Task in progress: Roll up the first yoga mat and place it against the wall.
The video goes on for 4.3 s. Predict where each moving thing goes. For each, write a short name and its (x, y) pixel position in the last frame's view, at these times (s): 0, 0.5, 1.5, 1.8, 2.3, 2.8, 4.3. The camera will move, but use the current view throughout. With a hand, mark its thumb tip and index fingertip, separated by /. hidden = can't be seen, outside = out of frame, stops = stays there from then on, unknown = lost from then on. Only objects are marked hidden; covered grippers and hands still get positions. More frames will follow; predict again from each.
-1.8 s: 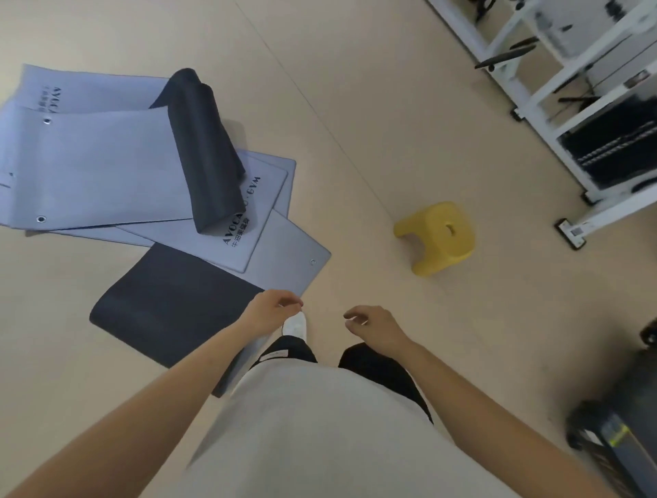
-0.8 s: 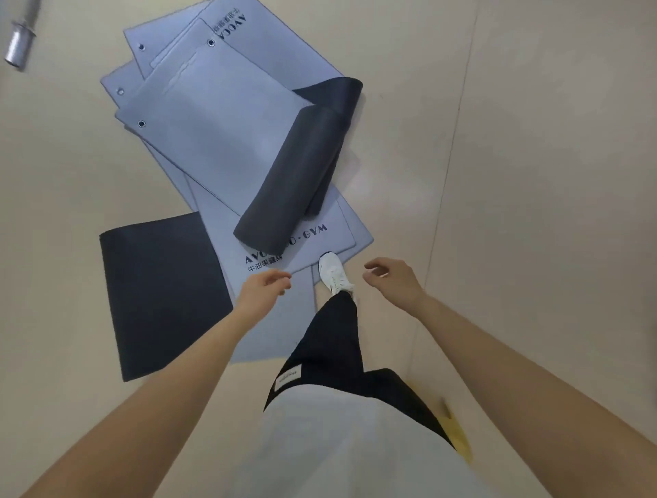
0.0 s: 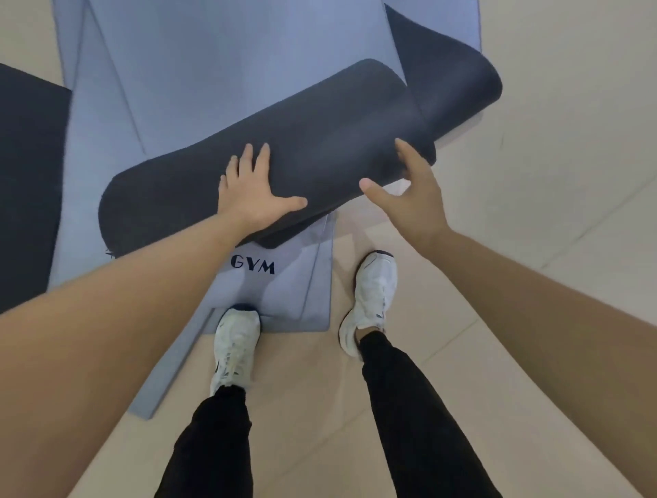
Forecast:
blue-grey yoga mat with black underside: (262, 113) (274, 139) (290, 144) (282, 201) (257, 275) (216, 385) (219, 333)
left hand: (304, 199)/(263, 144) (312, 258)/(293, 217) (340, 244)/(342, 235) (304, 338)/(297, 314) (147, 487)/(98, 473) outside (178, 451)/(177, 399)
right hand: (364, 181)/(396, 143) (392, 150)/(401, 131) (382, 253)/(383, 203) (378, 318)/(388, 306) outside outside (200, 423)/(219, 397)

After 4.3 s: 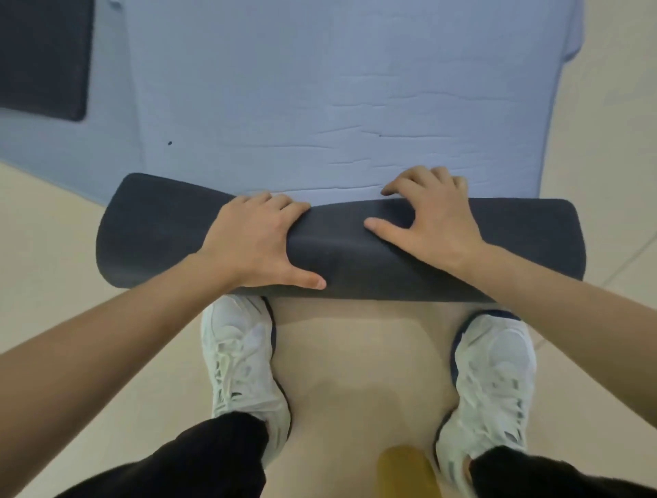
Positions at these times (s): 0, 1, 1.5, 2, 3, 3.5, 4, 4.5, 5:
blue-grey yoga mat with black underside: (339, 169) (325, 144) (315, 109) (323, 59) (326, 26) (338, 176) (336, 154) (330, 88) (329, 17)
left hand: (328, 281)/(308, 206) (315, 286)/(285, 199) (319, 240)/(305, 176) (307, 207)/(287, 145) (327, 173)/(289, 118) (330, 249)/(304, 189) (344, 251)/(309, 171) (334, 104)/(294, 60) (332, 144)/(321, 37)
right hand: (367, 220)/(383, 197) (333, 224)/(378, 215) (364, 260)/(387, 187) (342, 132)/(375, 109) (354, 162)/(397, 104) (356, 203)/(403, 197) (360, 156)/(390, 141) (349, 150)/(389, 71) (357, 37)/outside

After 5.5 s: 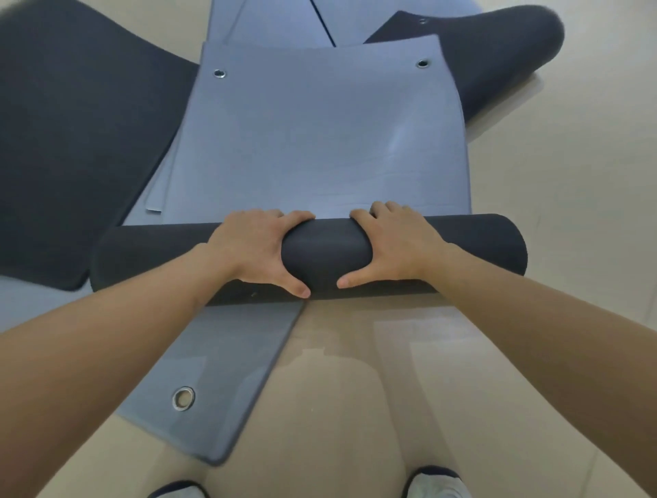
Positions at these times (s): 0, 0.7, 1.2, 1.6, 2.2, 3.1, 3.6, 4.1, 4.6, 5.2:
blue-grey yoga mat with black underside: (318, 211) (308, 378) (305, 383) (310, 363) (311, 316) (323, 265) (323, 245) (328, 298) (317, 400) (311, 368)
left hand: (312, 292)/(313, 214) (291, 463)/(296, 387) (308, 431)/(277, 372) (316, 350)/(289, 332) (318, 415)/(303, 351) (331, 275)/(311, 245) (343, 286)/(311, 224) (340, 349)/(306, 281) (348, 474)/(295, 382) (339, 383)/(296, 340)
right hand: (339, 281)/(355, 220) (322, 436)/(348, 398) (322, 405)/(345, 380) (338, 406)/(361, 356) (338, 341)/(356, 303) (348, 319)/(382, 252) (347, 261)/(375, 233) (345, 319)/(379, 297) (348, 432)/(371, 365) (349, 401)/(372, 340)

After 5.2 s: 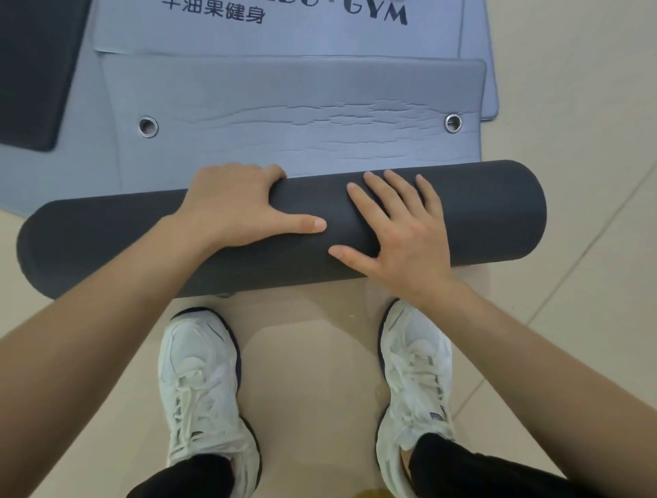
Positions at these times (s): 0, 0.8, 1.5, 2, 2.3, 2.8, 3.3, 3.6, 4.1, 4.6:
blue-grey yoga mat with black underside: (298, 211) (294, 176) (295, 134) (296, 79) (291, 83) (267, 81) (283, 71) (272, 105) (298, 131) (308, 156)
left hand: (324, 219)/(283, 190) (309, 159)/(290, 131) (300, 146)/(281, 90) (296, 56)/(285, 16) (307, 133)/(283, 39) (311, 149)/(234, 86) (321, 134)/(252, 69) (322, 199)/(262, 159) (296, 210)/(270, 155) (316, 252)/(271, 208)
right hand: (334, 237)/(359, 183) (340, 218)/(366, 161) (337, 124)/(348, 72) (352, 135)/(358, 4) (343, 124)/(361, 44) (335, 150)/(352, 80) (370, 178)/(382, 84) (325, 208)/(352, 112) (347, 203)/(371, 154) (336, 275)/(376, 199)

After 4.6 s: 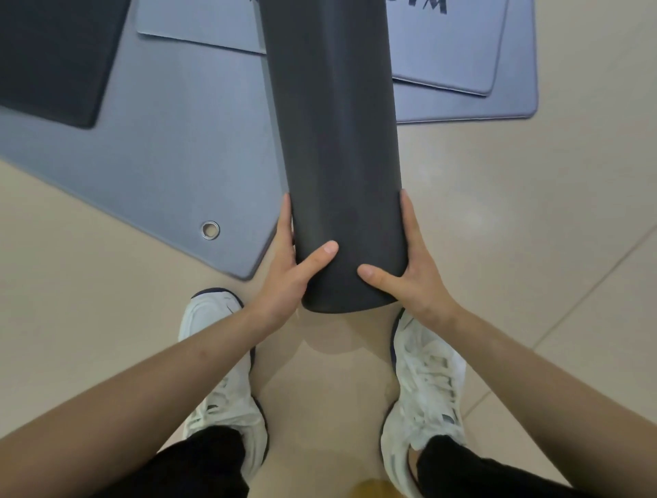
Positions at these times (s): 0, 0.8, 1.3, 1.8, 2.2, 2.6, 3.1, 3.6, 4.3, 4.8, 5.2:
blue-grey yoga mat with black underside: (337, 144) outside (421, 177) (402, 276) outside hidden hidden hidden hidden hidden hidden

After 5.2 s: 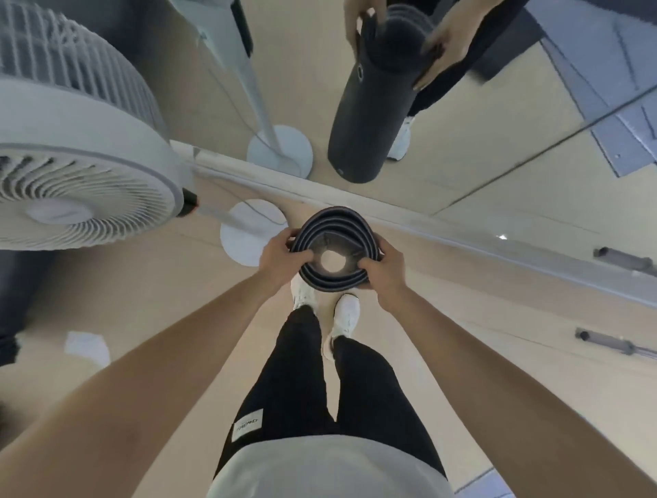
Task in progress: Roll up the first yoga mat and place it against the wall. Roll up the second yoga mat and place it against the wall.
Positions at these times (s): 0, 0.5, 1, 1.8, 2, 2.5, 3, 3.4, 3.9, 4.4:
blue-grey yoga mat with black underside: (335, 249) (323, 213) (324, 212) (319, 209) (319, 209) (319, 209) hidden hidden hidden hidden
left hand: (312, 258)/(305, 237) (297, 207)/(298, 196) (297, 210)/(285, 179) (367, 311)/(375, 314) (377, 341)/(385, 350) outside outside outside outside outside
right hand: (363, 272)/(360, 237) (342, 213)/(342, 201) (342, 204)/(345, 206) (409, 315)/(409, 310) (423, 417)/(426, 409) outside outside outside outside outside

